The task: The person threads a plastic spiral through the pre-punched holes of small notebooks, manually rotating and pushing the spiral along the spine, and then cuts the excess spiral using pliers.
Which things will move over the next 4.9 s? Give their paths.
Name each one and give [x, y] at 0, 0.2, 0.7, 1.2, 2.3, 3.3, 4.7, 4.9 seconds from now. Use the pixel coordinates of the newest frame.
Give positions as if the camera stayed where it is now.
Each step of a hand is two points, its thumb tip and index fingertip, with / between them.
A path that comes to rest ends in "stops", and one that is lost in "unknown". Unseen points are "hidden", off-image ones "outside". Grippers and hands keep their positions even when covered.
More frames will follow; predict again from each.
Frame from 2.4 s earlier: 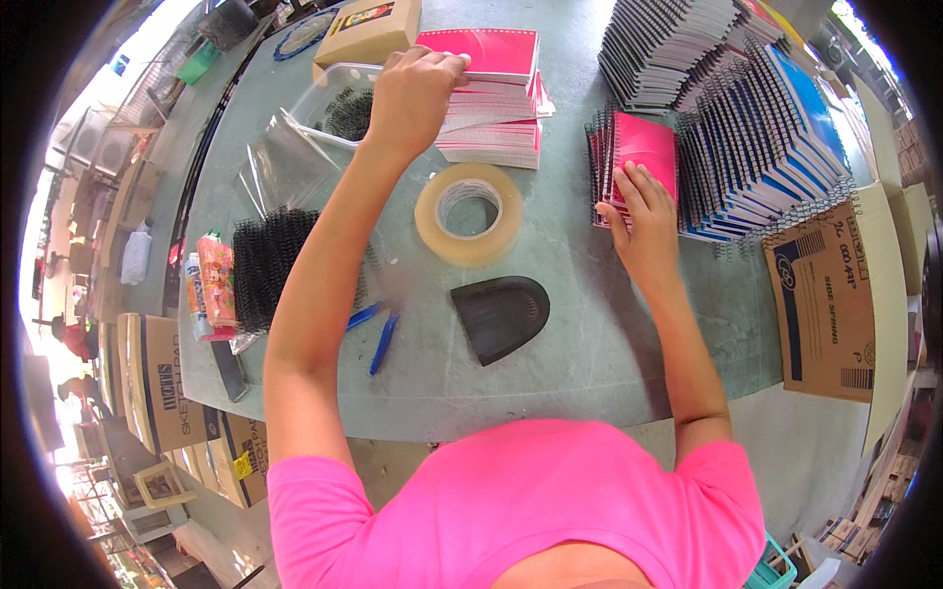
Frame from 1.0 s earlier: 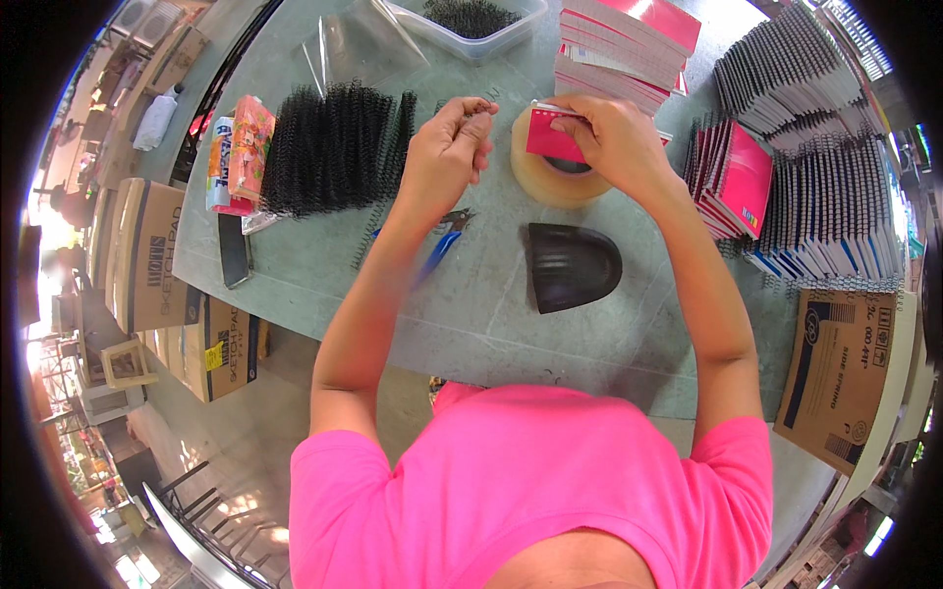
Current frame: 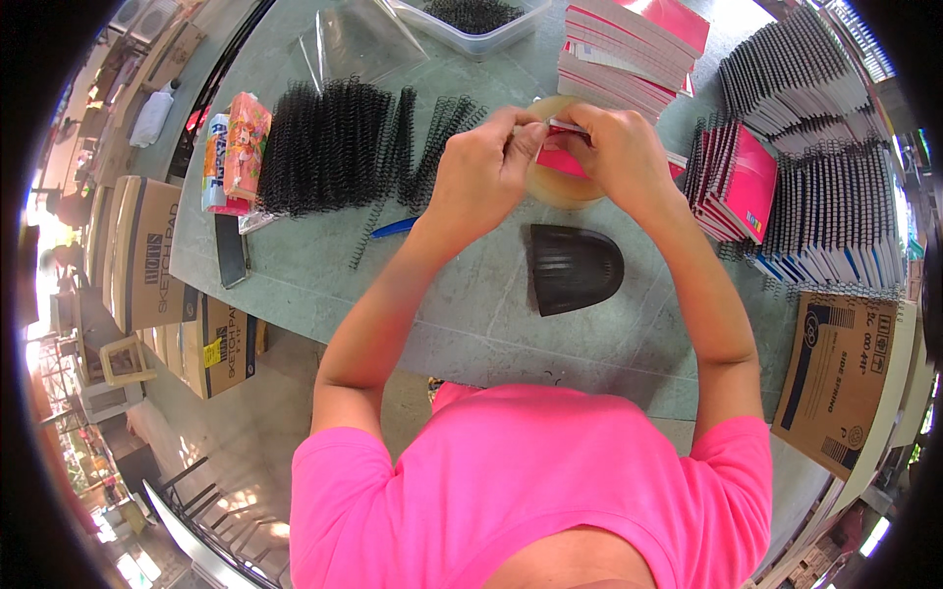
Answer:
black plastic spiral: [516, 133] [528, 139] [516, 131] [507, 124] [540, 113] [576, 123] [593, 148] [592, 152]
black rounded rubber pad: [575, 268] [575, 268] [575, 268] [575, 268] [472, 76] [569, 168] [559, 272] [559, 272]
left hand: [548, 141]/[535, 123] [550, 156]/[540, 133] [547, 135]/[530, 120] [524, 137]/[520, 112] [461, 78]/[467, 26] [564, 124]/[581, 97] [579, 152]/[585, 125] [598, 155]/[594, 127]
right hand: [562, 137]/[562, 130] [563, 140]/[563, 133] [561, 149]/[550, 128] [553, 143]/[551, 122] [609, 151]/[609, 126] [599, 162]/[593, 138] [618, 168]/[604, 138] [626, 178]/[620, 155]

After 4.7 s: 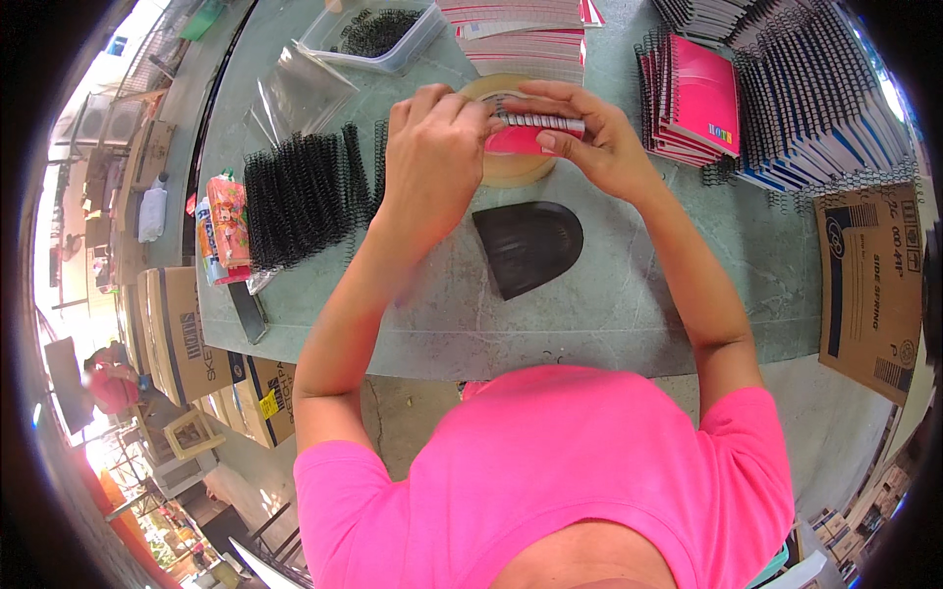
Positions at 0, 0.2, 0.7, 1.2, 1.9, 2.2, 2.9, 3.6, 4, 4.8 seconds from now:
small pink notebook: [519, 137] [519, 136] [508, 140] [509, 150] [705, 89] stops
small pink notebook: outside outside outside outside outside outside outside [542, 91] [496, 104] [500, 112]
black plastic spiral: [516, 119] [519, 123] [507, 125] [500, 140] [657, 75] [659, 78] [670, 87] stops
black plastic spiral: hidden hidden hidden hidden hidden hidden hidden hidden [370, 130] [418, 131]
left hand: [496, 130]/[491, 102] [515, 126]/[501, 100] [571, 139]/[561, 115] [566, 133]/[559, 102] [712, 128]/[693, 60] [688, 67]/[645, 46] outside [439, 137]/[432, 130] [385, 124]/[370, 128] [431, 132]/[420, 128]
right hand: [540, 130]/[519, 106] [560, 136]/[550, 115] [567, 141]/[566, 126] [574, 147]/[570, 132] [733, 115]/[742, 103] [718, 109]/[728, 90] [812, 569]/[793, 577] [531, 82]/[531, 68] [476, 108]/[480, 96] [477, 107]/[460, 102]

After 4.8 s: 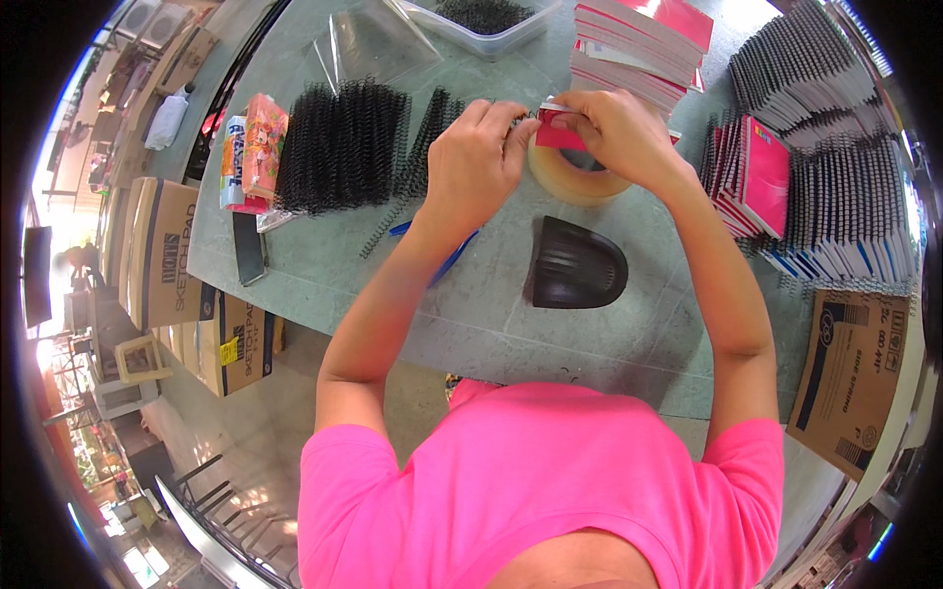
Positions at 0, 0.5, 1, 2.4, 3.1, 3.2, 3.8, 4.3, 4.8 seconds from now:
small pink notebook: [592, 133] [595, 132] [594, 141] [598, 137] [606, 138] [595, 135] [615, 154] [620, 150] [642, 162]
black plastic spiral: [516, 121] [525, 112] [517, 120] [532, 118] [548, 106] [521, 104] [581, 124] [608, 126] [615, 132]
black rounded rubber pad: [578, 265] [578, 265] [578, 265] [578, 265] [513, 110] [543, 185] [583, 180] [611, 180] [629, 132]
left hand: [530, 127]/[517, 119] [532, 115]/[524, 104] [529, 117]/[520, 108] [533, 129]/[517, 112] [551, 164]/[562, 126] [541, 171]/[556, 141] [568, 150]/[588, 124] [600, 142]/[621, 121] [625, 122]/[645, 97]
right hand: [574, 120]/[557, 109] [575, 118]/[555, 107] [570, 126]/[549, 117] [574, 117]/[562, 99] [623, 138]/[618, 127] [620, 133]/[615, 121] [618, 146]/[611, 130] [625, 159]/[615, 131] [621, 167]/[605, 141]

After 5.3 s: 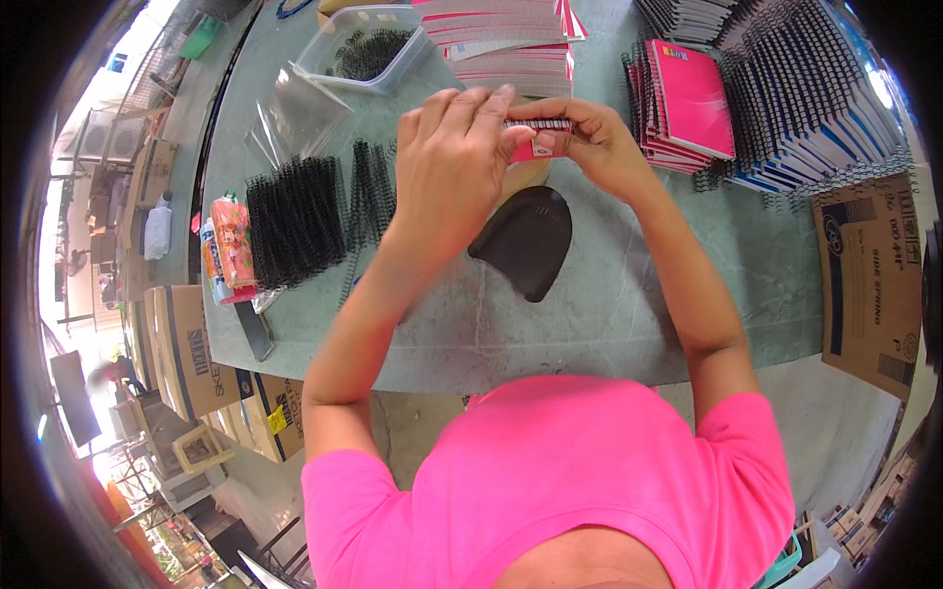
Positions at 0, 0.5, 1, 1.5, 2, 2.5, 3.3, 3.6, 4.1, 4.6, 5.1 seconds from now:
small pink notebook: [519, 141] [487, 144] [482, 147] [575, 113] [685, 82] [682, 79] [689, 92] stops
small pink notebook: outside outside outside outside outside outside [496, 125] [486, 129] [485, 135] [486, 140] [476, 140]
black plastic spiral: [513, 125] [482, 128] [475, 132] [575, 110] [653, 77] [652, 80] [657, 91] stops
black plastic spiral: hidden hidden hidden hidden hidden hidden [374, 133] [366, 138] [417, 147] [409, 170] [393, 178]
black rounded rubber pad: [525, 240] [525, 240] [525, 240] [525, 240] [525, 240] [525, 240] [525, 240] [525, 240] [525, 240] [525, 240] [540, 268]
left hand: [517, 139]/[509, 105] [561, 138]/[563, 114] [553, 144]/[555, 124] [580, 124]/[579, 95] [491, 27]/[492, 3] [469, 16]/outside [381, 132]/[379, 130] [385, 149]/[386, 144] [422, 139]/[420, 143] [412, 165]/[400, 155] [549, 253]/[540, 202]
right hand: [533, 135]/[515, 111] [550, 142]/[547, 140] [551, 144]/[547, 136] [626, 131]/[610, 91] [670, 140]/[671, 105] [671, 98]/[680, 63] [486, 123]/[477, 115] [453, 128]/[446, 113] [452, 131]/[442, 124] [438, 131]/[434, 112] [442, 137]/[434, 111]

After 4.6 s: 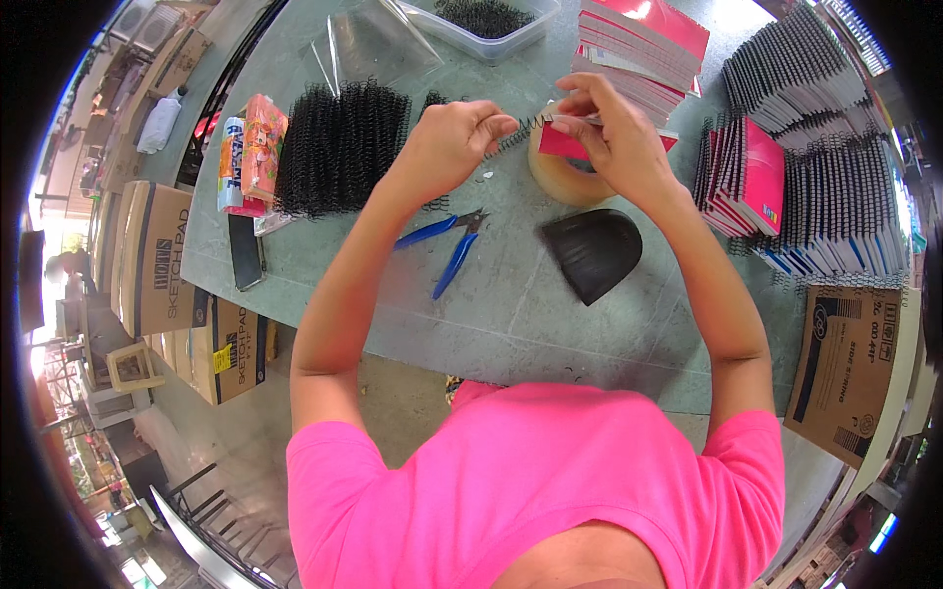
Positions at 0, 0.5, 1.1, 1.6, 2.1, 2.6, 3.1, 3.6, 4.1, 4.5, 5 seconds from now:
small pink notebook: [601, 143] [600, 140] [590, 144] [609, 132] [605, 136] [608, 147] [617, 152] [648, 162] [625, 158] [615, 157] [590, 154]
black plastic spiral: [508, 138] [503, 140] [506, 143] [515, 110] [544, 109] [577, 123] [598, 127] [606, 133] [614, 140] [604, 142] [577, 138]
black rounded rubber pad: [592, 253] [596, 275] [569, 225] [562, 230] [516, 101] [569, 150] [595, 158] [628, 169] [591, 255] stops
left hand: [516, 135]/[503, 121] [600, 265]/[609, 216] [554, 214]/[560, 166] [545, 224]/[550, 175] [522, 126]/[528, 83] [551, 147]/[569, 115] [577, 137]/[593, 102] [612, 155]/[630, 132] [624, 178]/[625, 149] [628, 159]/[628, 130] [659, 179]/[665, 163]
right hand: [560, 115]/[563, 96] [570, 123]/[571, 97] [619, 218]/[597, 165] [641, 134]/[636, 92] [613, 138]/[605, 116] [614, 147]/[604, 128] [611, 156]/[603, 136] [610, 164]/[598, 142] [629, 156]/[614, 132] [620, 172]/[611, 166] [624, 176]/[620, 180]

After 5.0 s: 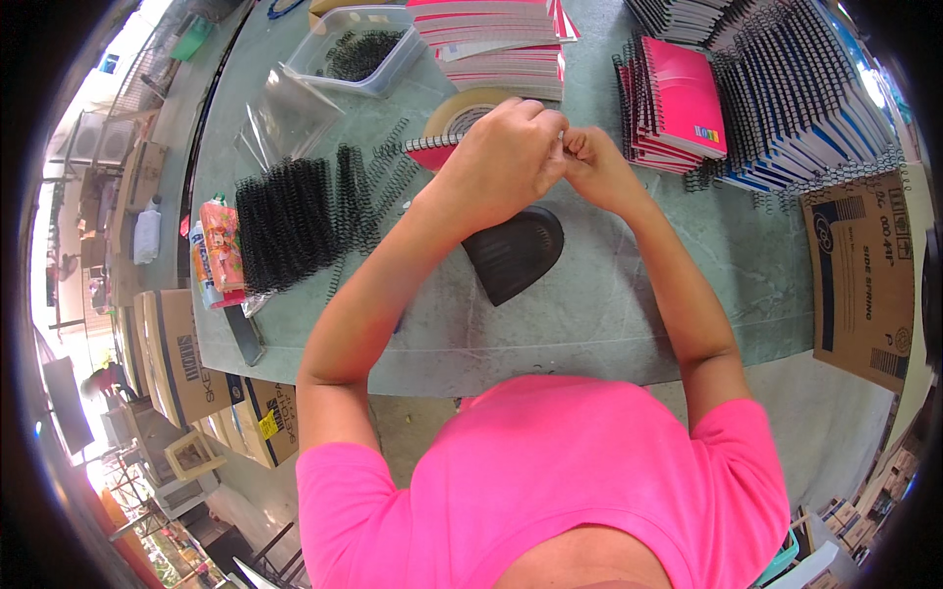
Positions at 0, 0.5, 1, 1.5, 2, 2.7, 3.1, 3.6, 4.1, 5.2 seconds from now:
small pink notebook: [479, 153] [476, 156] [476, 159] [481, 159] [647, 57] [678, 87] stops
small pink notebook: outside outside outside outside outside outside outside [482, 62] [500, 146] [522, 136]
black plastic spiral: [469, 140] [466, 143] [466, 147] [474, 142] [701, 64] [647, 87] [659, 84] stops
black plastic spiral: hidden hidden hidden hidden hidden hidden hidden hidden [363, 153] [433, 168]
left hand: [555, 149]/[558, 129] [557, 159]/[559, 137] [559, 163]/[559, 138] [537, 139]/[536, 113] [558, 149]/[555, 99] [470, 131]/[452, 112] [438, 170]/[430, 157] [459, 109]/[471, 102] [384, 158]/[373, 159] [452, 157]/[444, 148]
right hand: [535, 156]/[535, 160] [533, 159]/[530, 164] [546, 161]/[552, 163] [551, 155]/[559, 152] [670, 62]/[655, 45] [708, 87]/[713, 67] [469, 8]/outside [555, 56]/[556, 28] [507, 145]/[510, 133] [466, 146]/[491, 129]

